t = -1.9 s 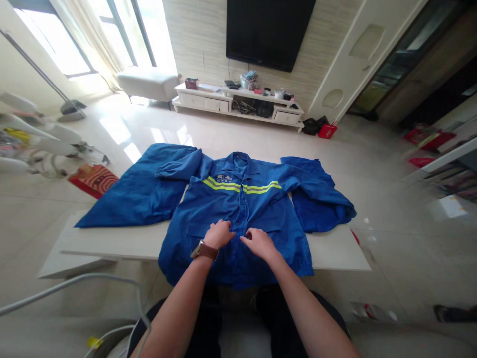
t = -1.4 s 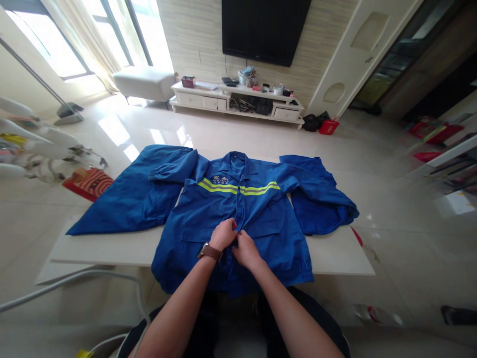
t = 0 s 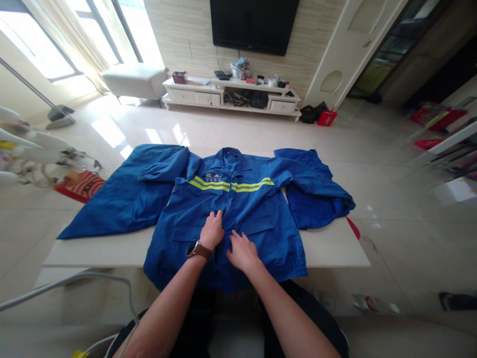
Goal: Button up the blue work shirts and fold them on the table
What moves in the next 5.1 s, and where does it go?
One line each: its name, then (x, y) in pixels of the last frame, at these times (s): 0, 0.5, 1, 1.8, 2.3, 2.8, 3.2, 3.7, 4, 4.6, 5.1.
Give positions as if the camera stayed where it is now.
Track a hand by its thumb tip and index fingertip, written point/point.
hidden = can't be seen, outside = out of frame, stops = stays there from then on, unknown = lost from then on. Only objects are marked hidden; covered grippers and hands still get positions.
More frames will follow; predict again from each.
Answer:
blue work shirt with yellow reflective stripes: (227, 217) (228, 216) (228, 216) (230, 214) (228, 200) (232, 220) (229, 215) stops
left hand: (217, 229)/(224, 217) (225, 235)/(233, 221) (225, 234)/(232, 220) (154, 274)/(145, 280) (123, 235)/(122, 230) (151, 257)/(153, 242) (210, 191)/(212, 182) (211, 180)/(212, 173) (228, 211)/(236, 201) (234, 188)/(237, 181) (234, 190)/(238, 182)
right hand: (229, 250)/(228, 238) (226, 251)/(227, 237) (256, 240)/(258, 229) (298, 261)/(301, 258) (314, 231)/(314, 226) (304, 258)/(302, 248) (256, 193)/(254, 187) (255, 187)/(254, 180) (255, 186)/(255, 179) (256, 186)/(255, 179) (236, 169)/(235, 164)

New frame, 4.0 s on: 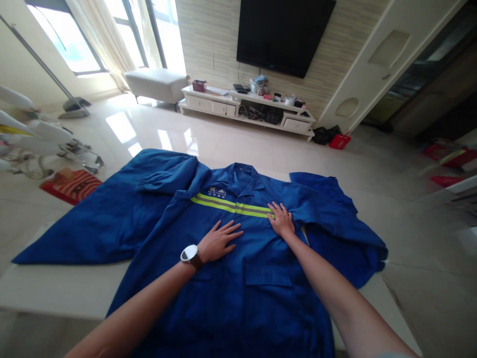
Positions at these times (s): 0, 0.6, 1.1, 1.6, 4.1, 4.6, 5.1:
left hand: (235, 246)/(246, 234) (245, 216)/(249, 206) (245, 217)/(250, 207) (245, 216)/(249, 207) (243, 210)/(246, 197) (245, 213)/(248, 201) (247, 214)/(250, 201)
right hand: (268, 214)/(268, 205) (270, 214)/(268, 205) (249, 190)/(247, 184) (247, 189)/(249, 181) (168, 178)/(168, 179) (201, 182)/(201, 176) (208, 181)/(209, 173)

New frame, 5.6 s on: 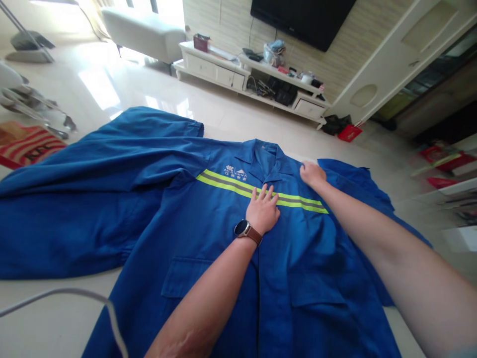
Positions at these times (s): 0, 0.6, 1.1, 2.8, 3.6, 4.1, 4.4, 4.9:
right hand: (301, 167)/(299, 164) (298, 169)/(297, 161) (288, 172)/(285, 165) (224, 158)/(224, 148) (186, 166)/(187, 154) (214, 154)/(210, 151) (290, 187)/(284, 178) (322, 268)/(310, 245)

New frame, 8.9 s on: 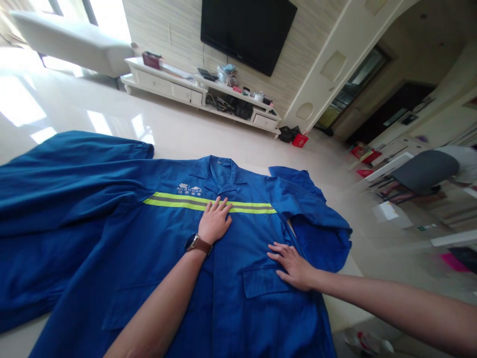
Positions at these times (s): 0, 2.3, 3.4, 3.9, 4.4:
left hand: (229, 215)/(232, 204) (228, 213)/(232, 202) (154, 185)/(132, 186) (157, 186)/(148, 190) (163, 188)/(153, 189)

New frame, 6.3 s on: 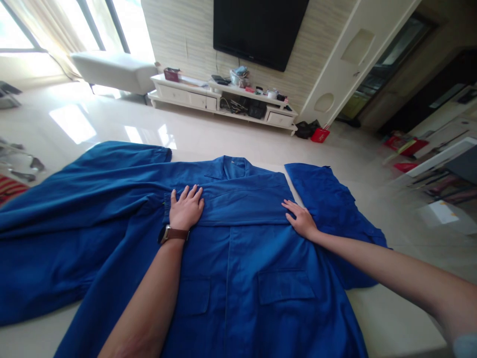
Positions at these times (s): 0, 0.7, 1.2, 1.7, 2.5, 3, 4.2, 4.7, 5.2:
blue work shirt with yellow reflective stripes: (231, 244) (231, 244) (231, 244) (231, 244) (231, 244) (231, 244) hidden hidden (252, 243)

